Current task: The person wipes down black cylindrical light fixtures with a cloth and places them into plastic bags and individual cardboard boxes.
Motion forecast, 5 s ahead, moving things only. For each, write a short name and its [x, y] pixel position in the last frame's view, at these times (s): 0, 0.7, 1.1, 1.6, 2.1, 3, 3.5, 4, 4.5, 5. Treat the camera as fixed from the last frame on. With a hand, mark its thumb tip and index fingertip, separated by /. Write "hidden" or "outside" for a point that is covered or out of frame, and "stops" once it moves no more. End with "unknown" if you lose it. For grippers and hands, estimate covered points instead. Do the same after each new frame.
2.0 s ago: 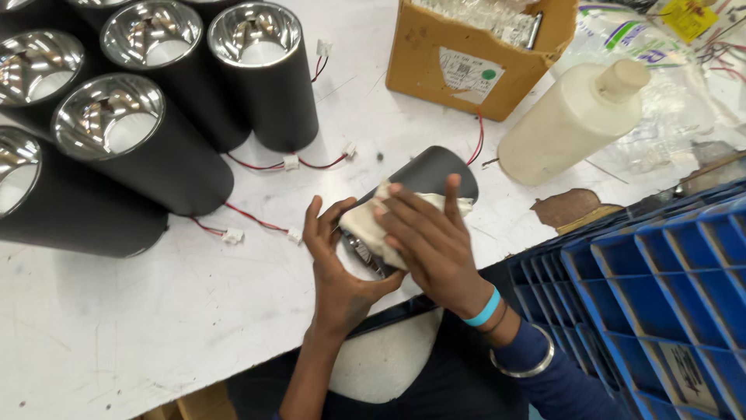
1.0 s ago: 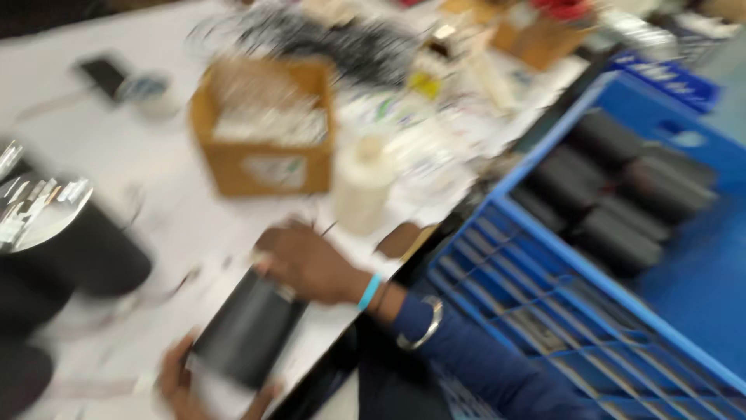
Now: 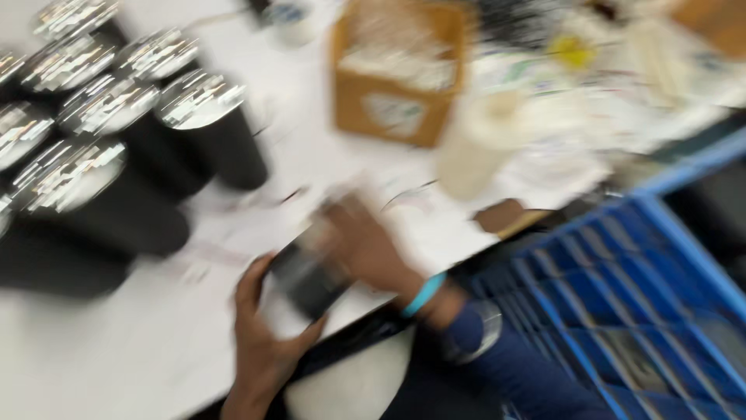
black cylindrical light fixture: [317, 268] [324, 263] [325, 257] [312, 259] [325, 248] [303, 252] [304, 288] [206, 286] [179, 288] [179, 288]
off-white wiping cloth: [332, 228] [345, 216] [358, 210] [339, 215] [302, 272] [325, 210] [339, 217] [388, 172] stops
left hand: [324, 315]/[264, 263] [319, 328]/[253, 257] [315, 318]/[244, 258] [316, 308]/[239, 254] [312, 311]/[268, 257] [305, 319]/[207, 260] [299, 348]/[223, 291] [223, 326]/[161, 240] [298, 297]/[297, 271] [309, 283]/[303, 284]
right hand: [325, 257]/[318, 230] [316, 226]/[314, 214] [321, 228]/[318, 213] [300, 247]/[298, 222] [275, 308]/[269, 266] [288, 213]/[290, 208] [309, 205]/[322, 210] [308, 285]/[290, 266] [390, 87]/[382, 80] [393, 79]/[398, 72]

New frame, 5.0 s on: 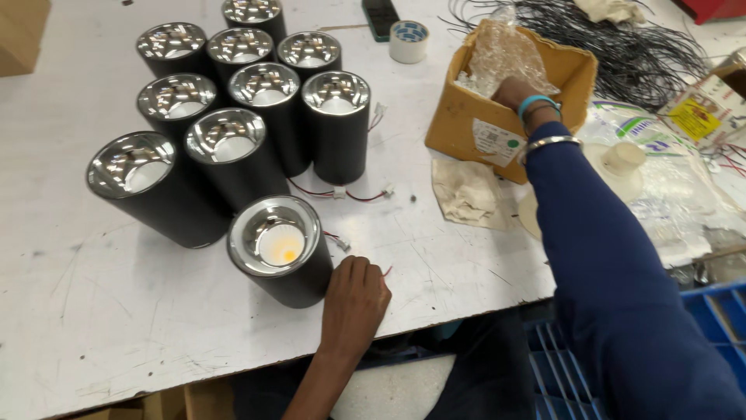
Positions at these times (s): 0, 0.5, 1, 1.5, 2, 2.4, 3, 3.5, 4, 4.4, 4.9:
black cylindrical light fixture: [282, 251] [282, 251] [282, 251] [282, 251] [282, 251] [282, 251] [282, 251] [282, 251] [286, 243] [310, 168] [308, 175]
small white wire connector: hidden hidden [400, 279] [387, 267] [383, 274] [378, 276] [377, 277] [376, 279] [390, 263] [393, 177] [393, 177]
left hand: [380, 277]/[375, 277] [377, 275]/[370, 279] [368, 302]/[362, 295] [362, 288]/[358, 284] [363, 290]/[361, 284] [363, 292]/[362, 282] [367, 302]/[366, 284] [361, 297]/[361, 294] [312, 296]/[300, 306] [344, 212]/[334, 232] [408, 266]/[397, 268]
right hand: [490, 105]/[495, 100] [512, 57]/[510, 64] [408, 281]/[404, 262] [389, 275]/[383, 267] [385, 285]/[378, 275] [383, 285]/[375, 274] [383, 285]/[379, 277] [380, 284]/[378, 278] [391, 273]/[387, 247] [396, 263]/[391, 246] [425, 283]/[412, 258]

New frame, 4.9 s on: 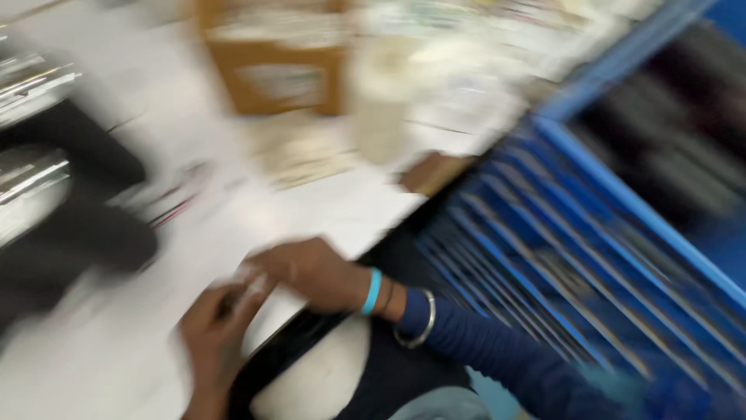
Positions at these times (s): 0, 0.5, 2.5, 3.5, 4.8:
black cylindrical light fixture: hidden [646, 99] [236, 277] [249, 271] [243, 260]
off-white wiping cloth: [297, 149] [297, 149] [388, 108] [226, 265] [227, 217]
left hand: [257, 269]/[251, 275] [401, 204]/[383, 186] [215, 357]/[143, 308] [222, 349]/[143, 301] [203, 365]/[79, 330]
right hand: [275, 281]/[249, 263] [631, 129]/[643, 97] [371, 141]/[369, 119] [182, 291]/[157, 250] [175, 235]/[179, 226]

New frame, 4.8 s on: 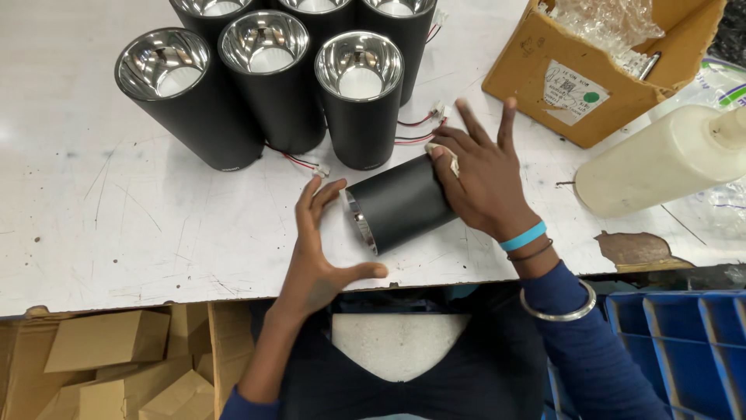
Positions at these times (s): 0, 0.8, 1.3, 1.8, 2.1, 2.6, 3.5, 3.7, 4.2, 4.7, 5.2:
black cylindrical light fixture: [408, 201] [415, 204] [416, 199] [416, 202] [400, 210] [391, 211] [395, 208] [395, 203] [399, 200] [385, 193] [386, 194]
off-white wiping cloth: [449, 161] [392, 212] [406, 198] [392, 206] [435, 187] [436, 154] [406, 213] [442, 131] [403, 203] [521, 132] [414, 216]
left hand: [379, 263]/[326, 183] [391, 264]/[328, 185] [380, 254]/[334, 178] [383, 259]/[323, 183] [387, 269]/[321, 182] [384, 265]/[320, 181] [433, 244]/[361, 159] [431, 243]/[361, 157] [423, 222]/[360, 158] [428, 226]/[346, 151] [415, 211]/[335, 155]
right hand: [431, 154]/[426, 148] [365, 212]/[369, 181] [379, 201]/[384, 165] [367, 207]/[369, 185] [396, 181]/[400, 163] [433, 169]/[417, 169] [406, 243]/[390, 198] [410, 191]/[409, 123] [396, 235]/[384, 193] [500, 134]/[483, 139] [420, 209]/[414, 183]

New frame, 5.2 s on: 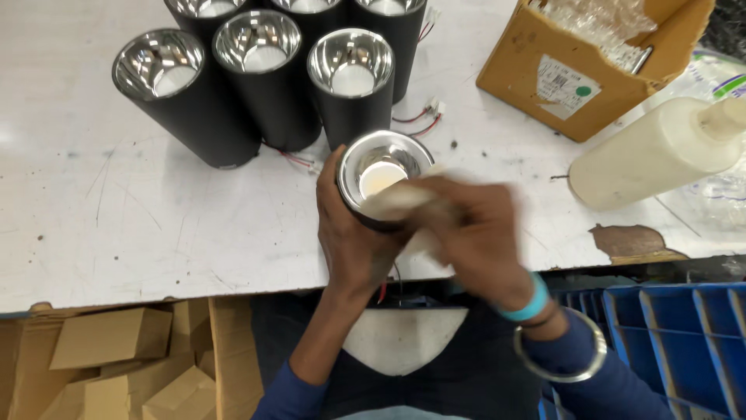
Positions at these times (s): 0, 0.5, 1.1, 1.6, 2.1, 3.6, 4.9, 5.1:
black cylindrical light fixture: [385, 187] [314, 179] [303, 164] stops
off-white wiping cloth: [414, 210] [509, 191] stops
small white wire connector: hidden hidden hidden hidden hidden [415, 196] [406, 216] [403, 217]
left hand: [414, 203]/[334, 149] [373, 186]/[259, 161] [374, 241]/[387, 219] [398, 232]/[395, 227] [399, 222]/[397, 217] [382, 217]/[382, 216] [382, 230]/[382, 221] [385, 231]/[383, 222]
right hand: [419, 201]/[413, 176] [353, 280]/[373, 254] [439, 213]/[428, 202] [580, 41]/[590, 40] [587, 48]/[593, 45] [408, 206]/[410, 192] [403, 227]/[403, 208] [401, 228]/[400, 210]

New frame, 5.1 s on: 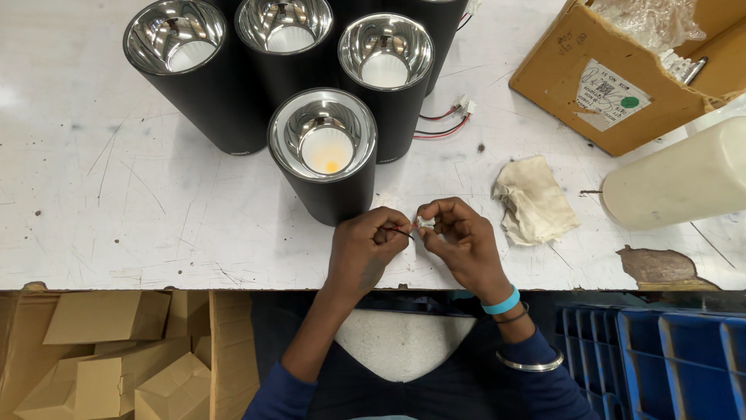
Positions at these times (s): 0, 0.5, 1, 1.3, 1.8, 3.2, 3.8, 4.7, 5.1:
black cylindrical light fixture: hidden hidden hidden hidden hidden hidden outside outside [719, 366]
off-white wiping cloth: [533, 201] [533, 201] [533, 201] [533, 201] [533, 201] [688, 305] outside outside outside
small white wire connector: [425, 222] [430, 217] [427, 220] [423, 220] [416, 216] hidden hidden hidden [541, 231]
left hand: [405, 235]/[404, 225] [403, 231]/[402, 216] [406, 230]/[401, 231] [404, 231]/[401, 236] [401, 229]/[395, 227] [411, 154]/[416, 114] unknown
right hand: [422, 233]/[422, 214] [429, 225]/[427, 208] [428, 223]/[430, 211] [425, 229]/[430, 219] [415, 225]/[418, 202] outside outside outside outside

